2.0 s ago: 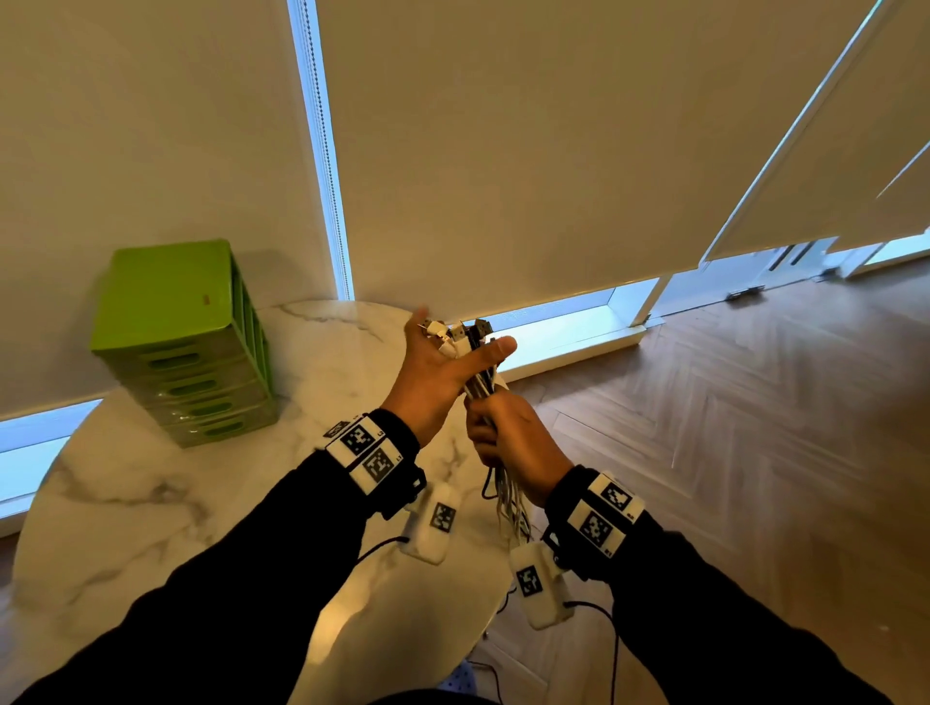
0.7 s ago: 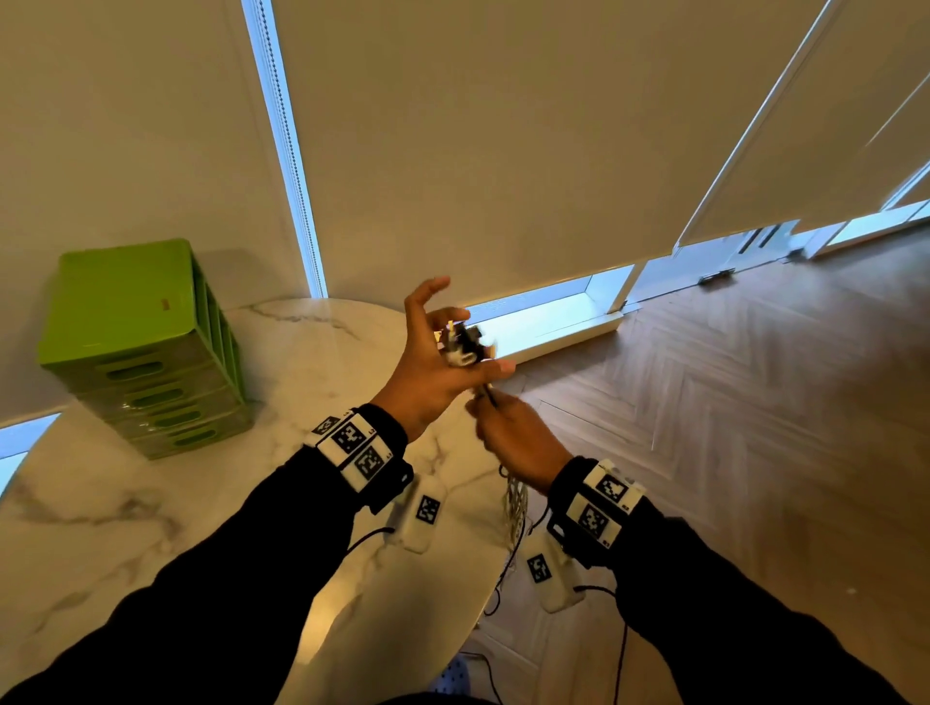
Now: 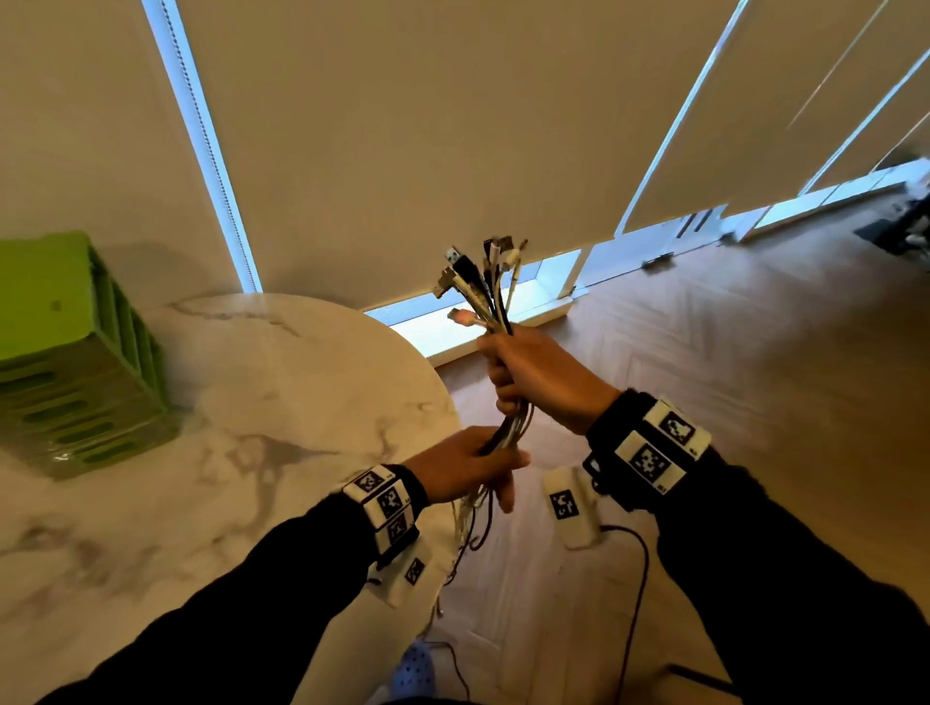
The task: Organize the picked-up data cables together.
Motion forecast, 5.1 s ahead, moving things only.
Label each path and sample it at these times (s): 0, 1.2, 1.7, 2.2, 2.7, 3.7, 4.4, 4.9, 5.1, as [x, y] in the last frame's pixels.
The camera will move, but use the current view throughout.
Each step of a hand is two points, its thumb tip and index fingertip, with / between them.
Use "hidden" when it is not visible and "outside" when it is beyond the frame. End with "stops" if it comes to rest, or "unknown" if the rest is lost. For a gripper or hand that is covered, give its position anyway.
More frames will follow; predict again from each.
bundle of black and white data cables: [509, 363] outside outside outside outside [70, 480] [89, 499] [93, 511] [84, 512]
left hand: [534, 455]/[517, 484] outside outside outside/[13, 602] outside/[17, 589] outside/[2, 516] [34, 496]/[3, 478] [57, 507]/[39, 450] [47, 498]/[43, 435]
right hand: [483, 339]/[499, 354] outside outside outside outside [34, 542]/[40, 529] [36, 566]/[64, 553] [72, 584]/[81, 584] [49, 587]/[33, 589]

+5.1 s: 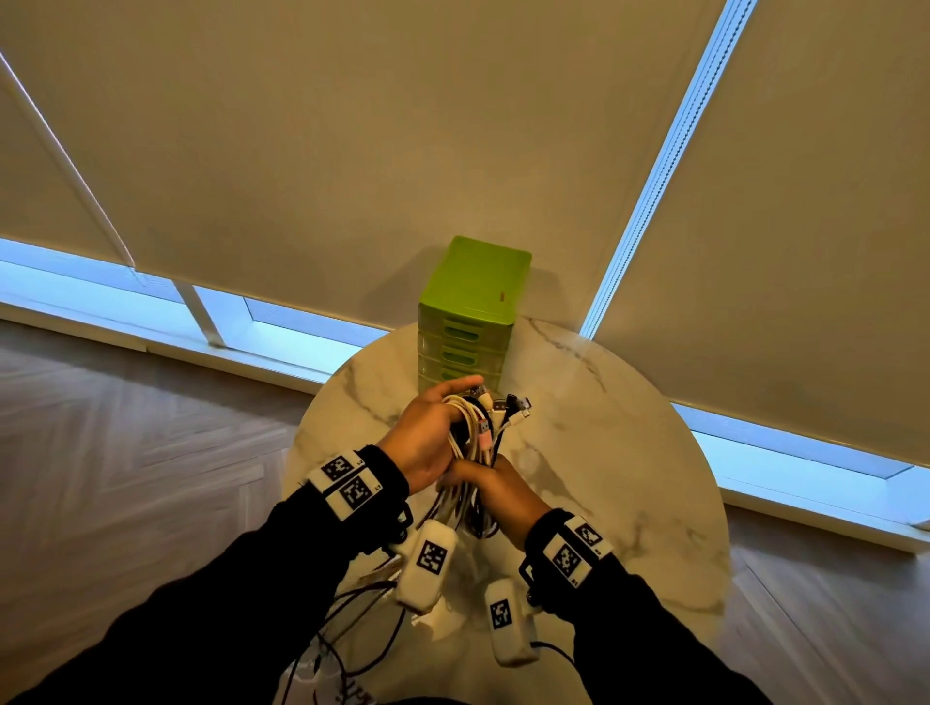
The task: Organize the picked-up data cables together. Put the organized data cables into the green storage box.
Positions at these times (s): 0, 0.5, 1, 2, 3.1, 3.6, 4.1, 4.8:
bundle of black and white data cables: [475, 443] [504, 414] [518, 373] [489, 425] [534, 405] [548, 403] [527, 410] [513, 429]
left hand: [464, 420]/[482, 381] [483, 533]/[492, 475] [480, 522]/[462, 523] [422, 468]/[426, 435] [437, 468]/[411, 460] [375, 458]/[368, 447] [482, 463]/[465, 381] [489, 410]/[505, 409]
right hand: [441, 476]/[431, 470] [475, 428]/[484, 440] [489, 365]/[492, 383] [494, 461]/[493, 468] [536, 447]/[538, 450] [552, 442]/[556, 445] [529, 448]/[529, 449] [471, 460]/[475, 427]

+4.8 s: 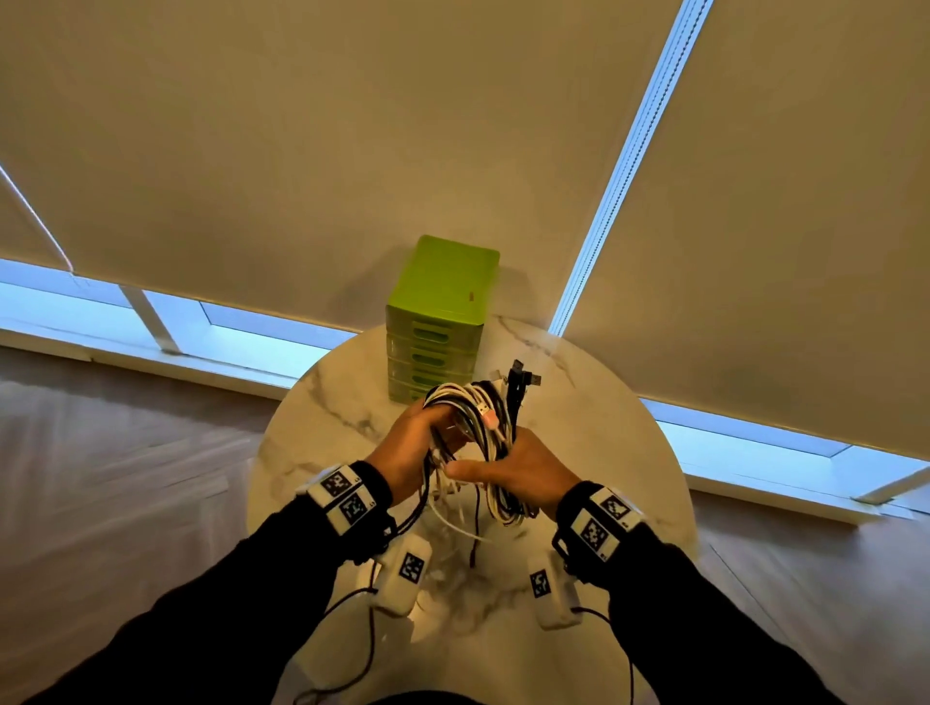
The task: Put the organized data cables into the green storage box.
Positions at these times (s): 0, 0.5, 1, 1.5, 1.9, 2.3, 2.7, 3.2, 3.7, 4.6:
bundle of black and white data cables: [487, 432] [476, 432] [476, 428] [479, 425] [494, 413] [519, 402] [511, 410] [516, 424] [511, 431] [528, 420]
left hand: [461, 413]/[478, 412] [462, 397]/[485, 403] [466, 382]/[489, 387] [477, 389]/[476, 369] [481, 410]/[467, 394] [463, 447]/[466, 451] [452, 443]/[436, 446] [433, 408]/[435, 426] [423, 389]/[429, 399] [422, 437]/[410, 437]
right hand: [446, 466]/[448, 432] [444, 470]/[447, 452] [442, 457]/[439, 450] [441, 449]/[442, 413] [468, 429]/[464, 408] [488, 415]/[483, 415] [477, 427]/[469, 426] [487, 438]/[481, 420] [486, 451]/[477, 433] [499, 439]/[489, 425]

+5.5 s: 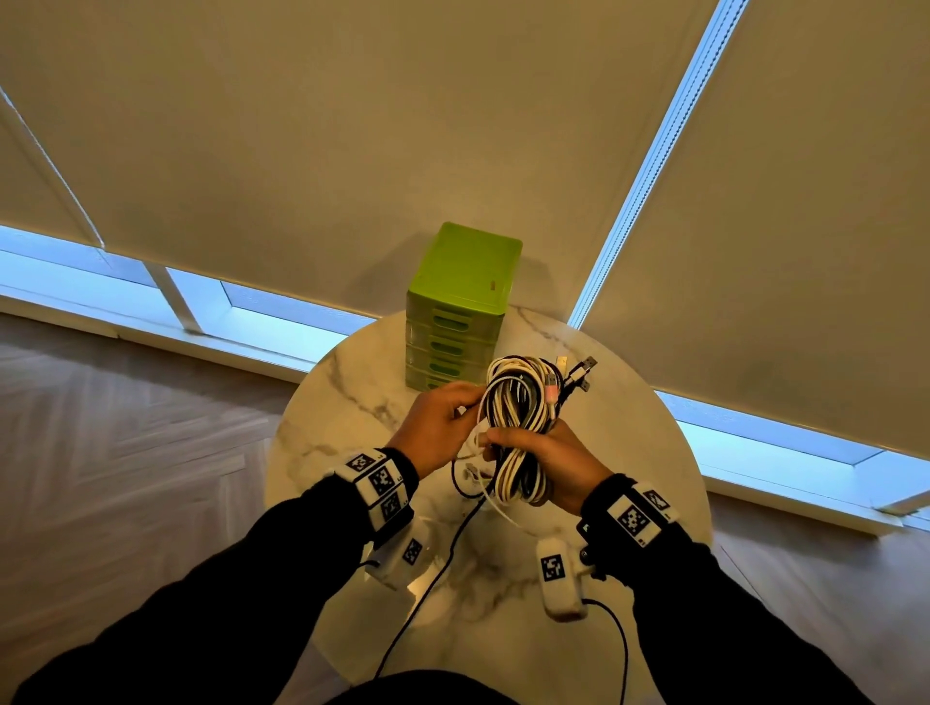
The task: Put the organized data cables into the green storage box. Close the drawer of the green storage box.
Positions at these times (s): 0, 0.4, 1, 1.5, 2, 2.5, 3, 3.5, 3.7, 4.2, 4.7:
bundle of black and white data cables: [520, 417] [538, 400] [537, 407] [526, 415] [553, 408] [532, 427] [528, 427] [511, 438] [522, 428] [511, 435] [492, 429]
left hand: [485, 402]/[499, 391] [474, 413]/[501, 426] [475, 406]/[485, 402] [504, 414]/[472, 385] [503, 428]/[492, 447] [502, 435]/[515, 435] [508, 402]/[520, 416] [497, 433]/[490, 459] [517, 428]/[508, 457] [463, 387]/[478, 400] [457, 382]/[497, 386]
right hand: [489, 434]/[484, 427] [511, 409]/[509, 410] [510, 419]/[506, 413] [497, 438]/[498, 406] [522, 421]/[522, 417] [497, 447]/[495, 437] [497, 438]/[493, 423] [483, 486]/[475, 465] [494, 467]/[489, 455] [486, 479]/[482, 465] [467, 466]/[458, 441]

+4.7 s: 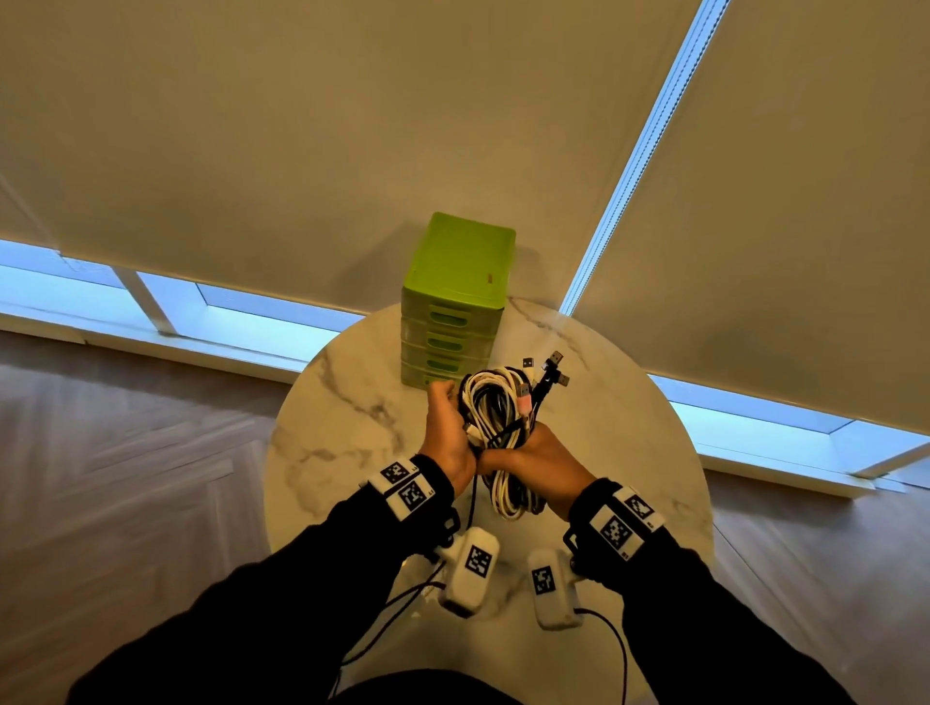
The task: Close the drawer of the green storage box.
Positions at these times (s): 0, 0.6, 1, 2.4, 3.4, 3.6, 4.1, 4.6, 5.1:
bundle of black and white data cables: [501, 429] [541, 401] [539, 417] [501, 426] [569, 398] [566, 397] [543, 441] [508, 457] [508, 438]
left hand: [462, 382]/[504, 383] [483, 479]/[492, 512] [467, 486]/[427, 492] [455, 356]/[504, 378] [526, 486]/[544, 515] [509, 495]/[506, 510] [466, 495]/[423, 499] [447, 384]/[499, 412] [447, 365]/[482, 371]
right hand: [479, 468]/[468, 443] [498, 415]/[498, 415] [512, 439]/[502, 431] [481, 472]/[470, 425] [527, 417]/[525, 408] [523, 420]/[526, 405] [532, 491]/[521, 465] [498, 512]/[486, 492] [476, 480]/[487, 406]

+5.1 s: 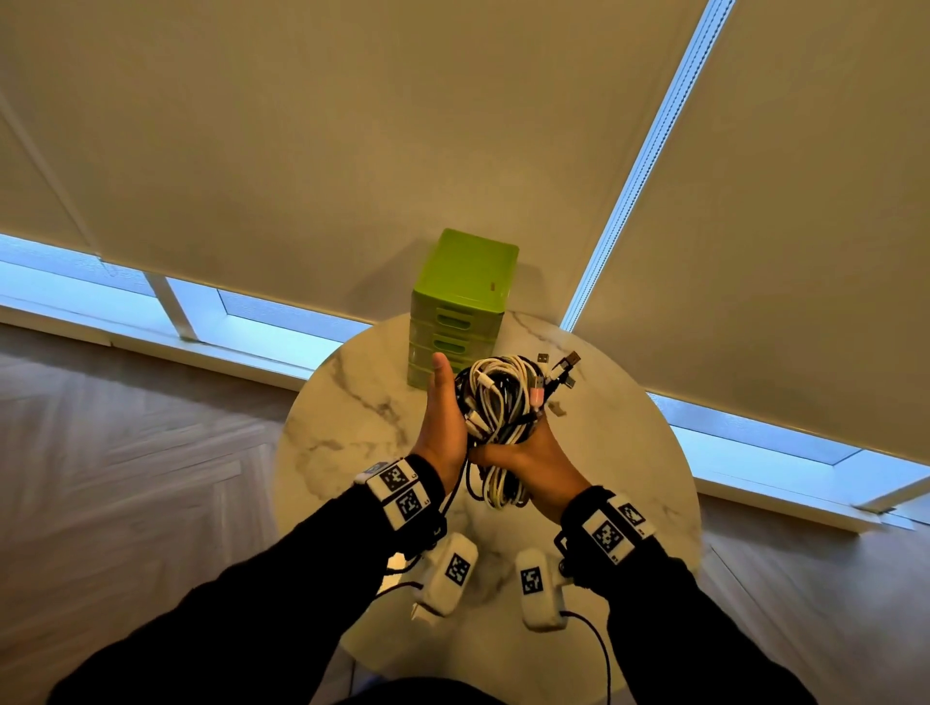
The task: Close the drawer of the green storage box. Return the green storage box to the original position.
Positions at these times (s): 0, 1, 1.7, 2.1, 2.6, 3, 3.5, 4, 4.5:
bundle of black and white data cables: [501, 419] [536, 398] [495, 420] [492, 411] [490, 413] [500, 416] [514, 429] [510, 435] [488, 457]
translucent drawer with green handle: [423, 381] [423, 381] [423, 381] [423, 381] [423, 381] [423, 381] [447, 378] [440, 404] [431, 436]
left hand: [449, 348]/[481, 362] [495, 474]/[491, 521] [475, 457]/[484, 438] [499, 448]/[505, 428] [506, 417]/[501, 393] [462, 389]/[484, 416] [446, 390]/[454, 393] [439, 420]/[447, 422] [427, 475]/[435, 481]
right hand: [471, 453]/[483, 389] [499, 424]/[496, 410] [480, 458]/[473, 439] [488, 451]/[503, 431] [477, 455]/[490, 434] [485, 448]/[501, 445] [499, 454]/[504, 445] [494, 462]/[499, 448] [471, 485]/[481, 485]

